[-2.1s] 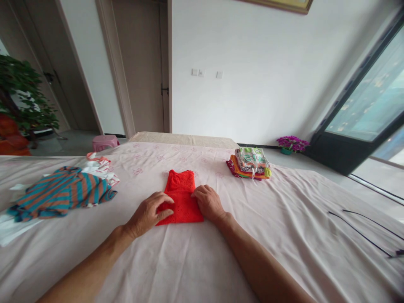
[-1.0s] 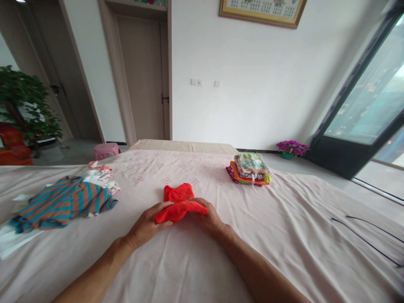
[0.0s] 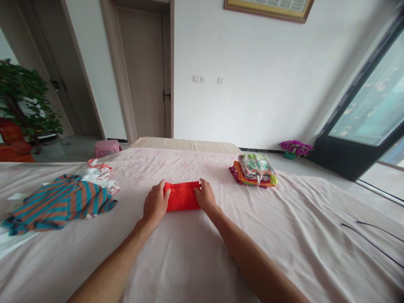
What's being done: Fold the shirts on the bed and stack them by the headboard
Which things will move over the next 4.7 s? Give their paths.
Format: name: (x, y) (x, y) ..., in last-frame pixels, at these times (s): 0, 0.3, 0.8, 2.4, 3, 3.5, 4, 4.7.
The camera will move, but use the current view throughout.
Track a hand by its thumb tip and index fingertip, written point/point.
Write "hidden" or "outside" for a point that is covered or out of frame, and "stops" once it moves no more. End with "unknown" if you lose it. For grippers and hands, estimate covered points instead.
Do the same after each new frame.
red shirt: (182, 196) (180, 189) (176, 196) (182, 197) (180, 198) (185, 187) (224, 166) (222, 172)
left hand: (169, 190)/(167, 180) (182, 198)/(185, 189) (151, 186)/(156, 187) (167, 199)/(163, 191) (170, 201)/(167, 192) (170, 191)/(164, 184) (175, 190)/(167, 182) (178, 191)/(173, 187)
right hand: (197, 187)/(198, 179) (183, 194)/(178, 186) (188, 193)/(187, 185) (193, 193)/(199, 188) (188, 191)/(189, 191) (194, 188)/(193, 181) (229, 167)/(230, 164) (211, 172)/(212, 162)

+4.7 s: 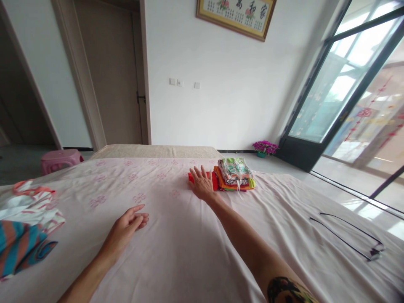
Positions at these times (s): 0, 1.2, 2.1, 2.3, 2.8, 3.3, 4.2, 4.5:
teal and orange striped shirt: (19, 247) (19, 247) (65, 234) (77, 230) (140, 244) (140, 244) (140, 248) (140, 250)
left hand: (147, 214)/(144, 207) (137, 215)/(143, 210) unknown
right hand: (190, 182)/(191, 170) (197, 199)/(201, 184) (193, 220)/(194, 207) (195, 220)/(196, 208) (196, 220)/(196, 212) (198, 221)/(196, 214) (190, 228)/(187, 221) (190, 230)/(183, 219)

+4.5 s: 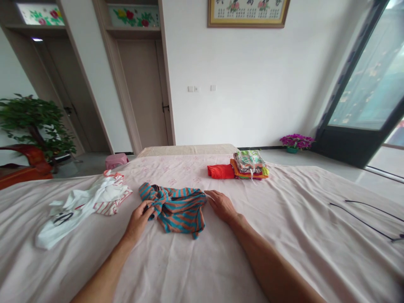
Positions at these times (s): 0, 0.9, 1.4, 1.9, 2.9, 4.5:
teal and orange striped shirt: (177, 208) (178, 214) (181, 207) (186, 206) (191, 207) (185, 209)
left hand: (155, 207)/(156, 204) (171, 217)/(171, 221) (124, 204)/(123, 207) (127, 203)/(127, 203) (152, 210)/(155, 206) (147, 210)/(151, 201)
right hand: (209, 199)/(204, 193) (193, 203)/(192, 207) (223, 184)/(219, 187) (236, 184)/(231, 185) (224, 191)/(222, 183) (189, 187)/(186, 187)

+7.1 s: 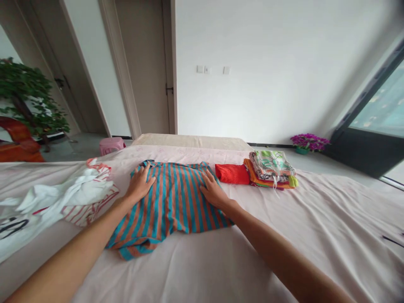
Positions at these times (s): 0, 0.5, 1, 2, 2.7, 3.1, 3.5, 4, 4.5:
left hand: (154, 176)/(150, 164) (106, 204)/(111, 198) unknown
right hand: (202, 187)/(201, 173) (203, 225)/(195, 215) (220, 230)/(208, 228) (175, 200)/(178, 186) (207, 187)/(211, 178) (200, 195)/(199, 184) (205, 191)/(210, 180) (200, 198)/(202, 184) (185, 206)/(191, 190)

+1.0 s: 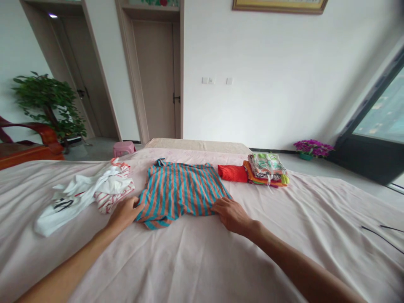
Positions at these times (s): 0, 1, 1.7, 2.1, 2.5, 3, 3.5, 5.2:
right hand: (221, 213)/(211, 212) (184, 192)/(187, 181) (210, 183)/(214, 176) (205, 188)/(203, 180) (208, 186)/(213, 178) (205, 191)/(207, 180) (193, 196)/(197, 185) (211, 210)/(212, 208)

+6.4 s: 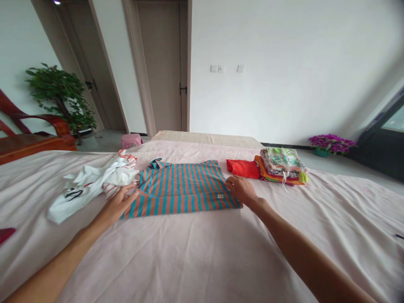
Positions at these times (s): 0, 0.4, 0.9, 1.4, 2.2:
left hand: (137, 196)/(137, 187) (137, 197)/(140, 187) (146, 187)/(150, 179) (141, 195)/(145, 187) (139, 204)/(142, 204)
right hand: (226, 184)/(226, 186) (213, 194)/(211, 193) (215, 193)/(211, 193) (210, 189)/(210, 192) (165, 178)/(164, 181)

